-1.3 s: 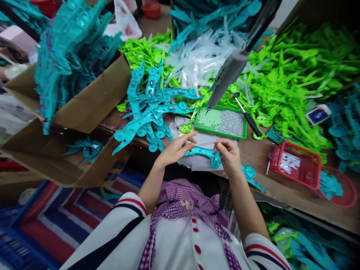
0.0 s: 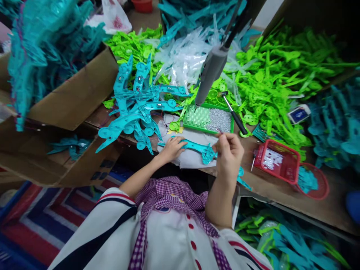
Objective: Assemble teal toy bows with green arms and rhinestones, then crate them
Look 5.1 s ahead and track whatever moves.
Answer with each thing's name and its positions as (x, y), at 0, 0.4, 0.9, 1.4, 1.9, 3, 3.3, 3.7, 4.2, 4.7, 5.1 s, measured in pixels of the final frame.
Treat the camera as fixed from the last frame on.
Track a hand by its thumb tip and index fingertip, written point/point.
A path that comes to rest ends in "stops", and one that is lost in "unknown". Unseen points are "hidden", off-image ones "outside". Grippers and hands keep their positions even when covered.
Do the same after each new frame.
green bow arm: hidden hidden hidden hidden hidden hidden hidden hidden (161, 88) (158, 81) (163, 93)
green bow arm: hidden hidden hidden (150, 16) (159, 78) (188, 105) (188, 108) (188, 108) (180, 112) stops
thin purple string: (207, 135) (187, 137) (189, 138) (191, 137) hidden hidden hidden hidden hidden hidden hidden
left hand: (184, 150)/(188, 145) (152, 92)/(154, 89) (141, 72)/(142, 68) (146, 37)/(147, 41) (154, 87)/(158, 96) (152, 76)/(155, 58) (151, 71)/(155, 59) (150, 52)/(158, 50) (151, 105)/(159, 104) (149, 111)/(156, 107) (156, 120)/(159, 109)
right hand: (221, 135)/(214, 136) (192, 137)/(190, 140) (190, 140)/(189, 141) (190, 140)/(190, 139) (187, 100)/(186, 96) (193, 111)/(200, 111) (193, 114)/(199, 112) (194, 114)/(199, 112) (185, 123)/(189, 117) (177, 103)/(176, 102) (166, 112)/(165, 112)

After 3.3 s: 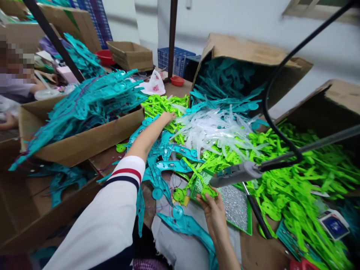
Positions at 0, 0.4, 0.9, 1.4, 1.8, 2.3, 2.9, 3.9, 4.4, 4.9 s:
green bow arm: hidden hidden (178, 150) (177, 150) (181, 166) (189, 230) outside outside outside outside
green bow arm: (200, 178) (201, 179) (191, 180) (188, 179) (188, 179) (188, 179) (188, 179) (188, 179) (188, 179) (190, 176)
left hand: (172, 128)/(177, 119) (176, 117)/(182, 116) (163, 165)/(171, 166) (159, 177)/(167, 176) (164, 196)/(171, 187) (170, 166)/(177, 164) (178, 230)/(175, 220) unknown
right hand: (206, 193)/(211, 187) (207, 194)/(211, 188) (195, 202)/(199, 190) (192, 184)/(190, 177) (178, 196)/(176, 187) outside/(195, 264) outside unknown

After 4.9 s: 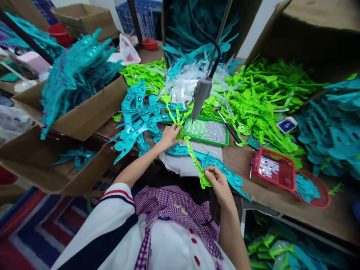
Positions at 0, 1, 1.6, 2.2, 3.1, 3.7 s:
green bow arm: (196, 163) (185, 143) (189, 144) (180, 143) (177, 140) (177, 140)
green bow arm: (179, 120) (170, 114) stops
green bow arm: (184, 120) (182, 117) (177, 120) stops
left hand: (178, 137)/(181, 128) (171, 132)/(174, 129) (173, 146)/(177, 145) (174, 171)/(176, 168) (171, 157)/(172, 154) (172, 157)/(172, 153)
right hand: (205, 169)/(204, 171) (192, 146)/(191, 148) (200, 151)/(198, 153) (187, 148)/(186, 149) (202, 136)/(198, 135) (255, 141)/(251, 140)

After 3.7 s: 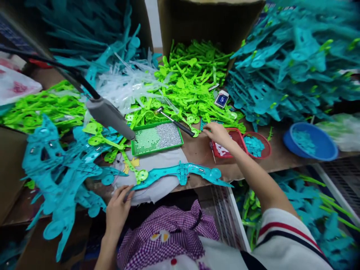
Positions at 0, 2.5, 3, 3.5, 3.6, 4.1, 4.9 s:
bunch of green bow arms: hidden (188, 73) (188, 73) (177, 83) (175, 93) (182, 92) (182, 92)
right hand: (204, 129)/(202, 128) (176, 82)/(178, 68) (182, 78)/(185, 68) (187, 92)/(186, 82) (185, 102)/(184, 92) (191, 120)/(191, 112) (190, 123)/(189, 119)

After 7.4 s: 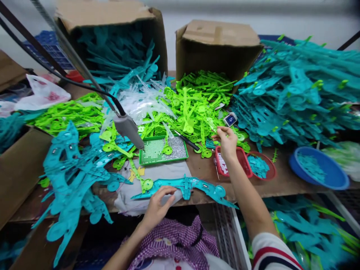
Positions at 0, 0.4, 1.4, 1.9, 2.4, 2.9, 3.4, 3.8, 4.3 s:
green bow arm: hidden hidden (196, 221) (179, 230) (220, 187) (232, 170) (217, 161) (222, 174) (220, 175)
left hand: (174, 196)/(177, 193) (176, 201)/(179, 197) (174, 213)/(172, 215) (162, 225)/(161, 228) (196, 192)/(196, 192) (202, 190)/(204, 181) (197, 190)/(198, 180) stops
right hand: (218, 128)/(217, 128) (213, 149)/(213, 147) (222, 210)/(215, 199) (201, 167)/(199, 165) (208, 192)/(203, 183) (226, 172)/(222, 171) (213, 166)/(215, 170) (219, 179)/(219, 178) (218, 180)/(224, 173)

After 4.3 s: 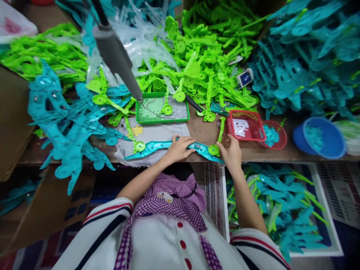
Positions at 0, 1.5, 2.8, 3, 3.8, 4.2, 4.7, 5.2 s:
teal bow body: (177, 147) (185, 148) (188, 149) (183, 151) stops
green bow arm: (132, 135) (132, 135) (132, 135) (132, 135) (132, 135) (132, 135) (135, 138) (142, 141)
left hand: (195, 149)/(196, 141) (136, 169)/(139, 168) (117, 175)/(122, 172) (123, 165)/(126, 162) unknown
right hand: (217, 141)/(224, 136) (164, 145)/(162, 143) (167, 148)/(165, 146) (158, 151)/(157, 145) (94, 168)/(89, 153) (127, 173)/(133, 169) (138, 134)/(142, 136) (136, 133)/(141, 135)

